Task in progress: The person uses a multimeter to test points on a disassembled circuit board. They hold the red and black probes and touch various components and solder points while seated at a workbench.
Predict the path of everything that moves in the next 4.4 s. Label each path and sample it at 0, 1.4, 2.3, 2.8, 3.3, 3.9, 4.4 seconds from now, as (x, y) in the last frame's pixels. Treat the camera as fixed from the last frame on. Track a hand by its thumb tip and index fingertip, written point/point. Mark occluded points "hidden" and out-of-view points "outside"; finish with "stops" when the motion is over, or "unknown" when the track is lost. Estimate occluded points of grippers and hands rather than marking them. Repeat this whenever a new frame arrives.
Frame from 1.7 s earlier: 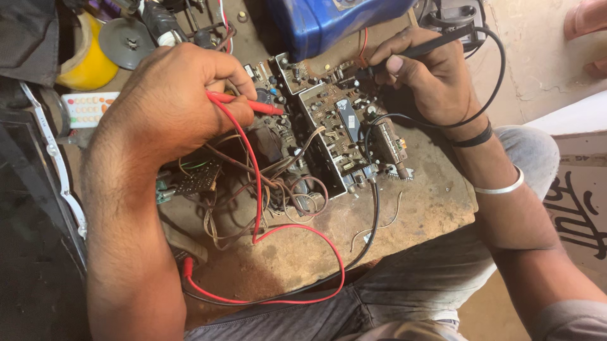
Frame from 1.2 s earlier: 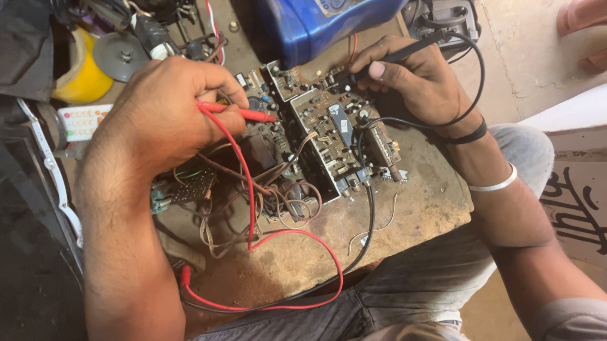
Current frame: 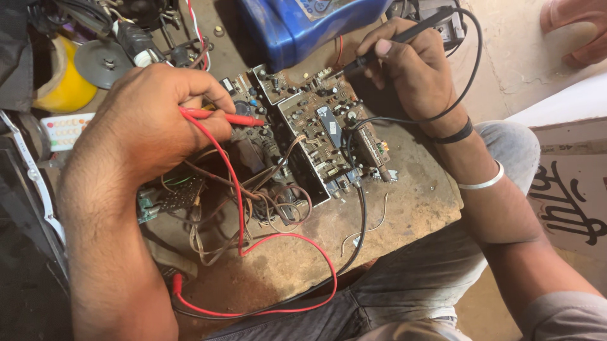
red multimeter probe: (224, 117) (224, 117) (222, 119) (202, 117) (211, 120) (225, 115) (225, 115)
black multimeter probe: (391, 43) (388, 47) (387, 46) (393, 36) (378, 46) (385, 43) (378, 49)
left hand: (225, 129)/(222, 113) (224, 129)/(223, 114) (224, 132)/(223, 109) (201, 131)/(208, 110) (209, 133)/(211, 111) (222, 124)/(222, 108) (220, 124)/(223, 110)
right hand: (383, 44)/(366, 54) (371, 53)/(355, 59) (372, 52)/(352, 63) (370, 49)/(352, 58) (364, 51)/(350, 69) (370, 48)/(352, 56) (361, 57)/(347, 60)

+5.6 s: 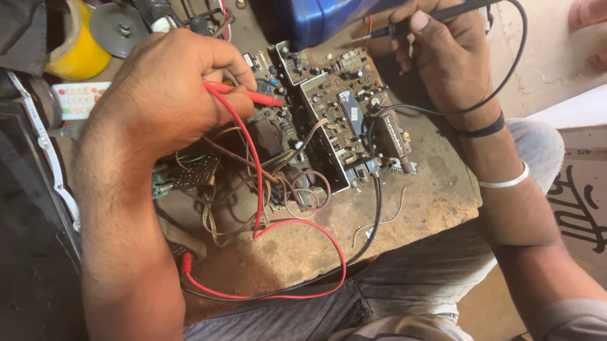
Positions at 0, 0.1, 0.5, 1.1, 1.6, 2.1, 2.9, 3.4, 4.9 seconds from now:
black multimeter probe: (427, 18) (426, 19) (421, 29) (425, 30) (422, 30) (421, 32) (420, 35) (411, 57) (409, 53)
left hand: (244, 100)/(246, 90) (243, 99)/(245, 93) (235, 88)/(241, 90) (242, 101)/(242, 87) (241, 102)/(240, 87) (242, 102)/(239, 88) (239, 106)/(241, 89) (240, 103)/(240, 87) (235, 102)/(238, 87)
right hand: (418, 18)/(400, 26) (419, 20)/(402, 27) (409, 33)/(394, 46) (405, 36)/(393, 45) (403, 37)/(392, 47) (402, 39)/(392, 49) (400, 46)/(389, 60) (384, 76)/(376, 82) (386, 67)/(378, 76)

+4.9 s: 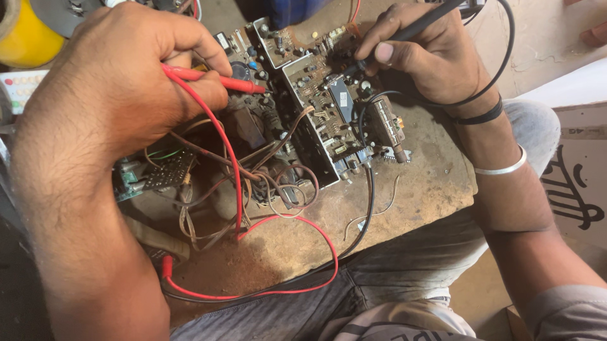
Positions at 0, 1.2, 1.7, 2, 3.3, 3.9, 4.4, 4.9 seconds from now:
black multimeter probe: (403, 36) (389, 50) stops
left hand: (212, 93)/(215, 76) (221, 91)/(213, 73) (222, 93)/(211, 74) (221, 92)/(211, 72) (219, 88)/(210, 69) (223, 94)/(215, 72) stops
right hand: (379, 52)/(370, 61) (368, 70)/(352, 67) (365, 68)/(349, 63) (364, 65)/(351, 63) (362, 65)/(351, 59) (365, 66)/(350, 59) (366, 63)/(353, 58) (367, 61)/(355, 58)

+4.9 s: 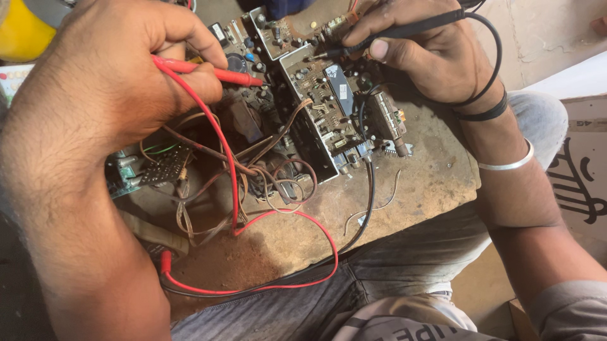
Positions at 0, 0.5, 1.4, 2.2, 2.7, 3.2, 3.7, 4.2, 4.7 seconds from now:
red multimeter probe: (211, 73) (210, 71) (210, 69) (210, 76) (183, 62) (227, 77) stops
black multimeter probe: (396, 34) (403, 25) (402, 19) (405, 6) outside outside outside stops
left hand: (221, 86)/(209, 62) (204, 86)/(209, 68) (207, 88)/(207, 66) (212, 95)/(209, 73) (197, 76)/(207, 52) (217, 76)/(219, 67) (244, 88)/(218, 68) (238, 81)/(218, 62) (228, 74)/(219, 63)
right hand: (371, 49)/(358, 45) (382, 43)/(363, 38) (388, 28)/(368, 32) outside/(393, 11) outside outside/(404, 11) outside/(403, 13) outside/(402, 13) (428, 3)/(411, 13)

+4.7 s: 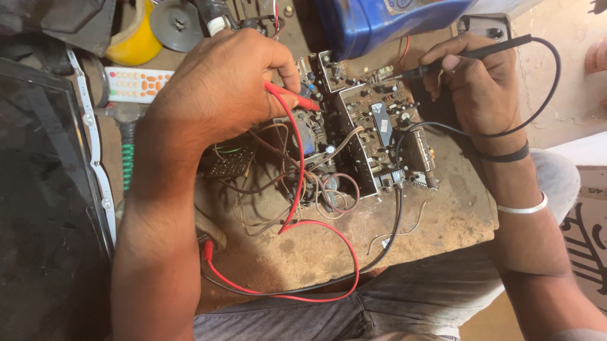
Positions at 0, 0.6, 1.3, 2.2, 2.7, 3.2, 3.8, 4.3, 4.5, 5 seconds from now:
black multimeter probe: (465, 58) (463, 58) (460, 60) (466, 59) (477, 54) stops
right hand: (453, 63)/(439, 69) (448, 64)/(427, 71) (445, 65)/(426, 72) (446, 63)/(446, 56) (446, 60)/(434, 64) (447, 59)/(432, 56) stops

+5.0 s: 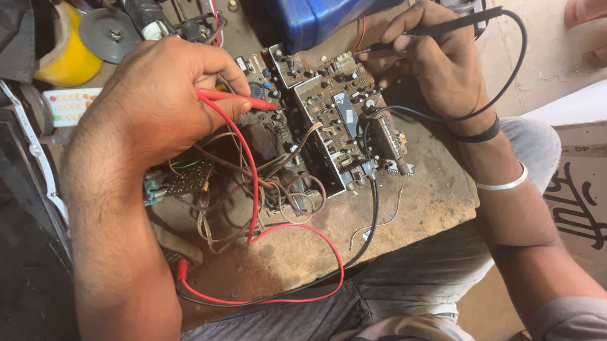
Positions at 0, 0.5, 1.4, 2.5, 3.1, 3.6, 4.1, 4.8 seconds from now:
black multimeter probe: (434, 30) (434, 27) (432, 35) (433, 34) (444, 38) (446, 39) (438, 41) (430, 39)
right hand: (407, 40)/(394, 37) (408, 38)/(391, 38) (407, 46)/(392, 49) (415, 44)/(396, 49) (422, 53)/(401, 58) (421, 55)/(404, 65) (414, 55)/(395, 61) (402, 51)/(389, 51)

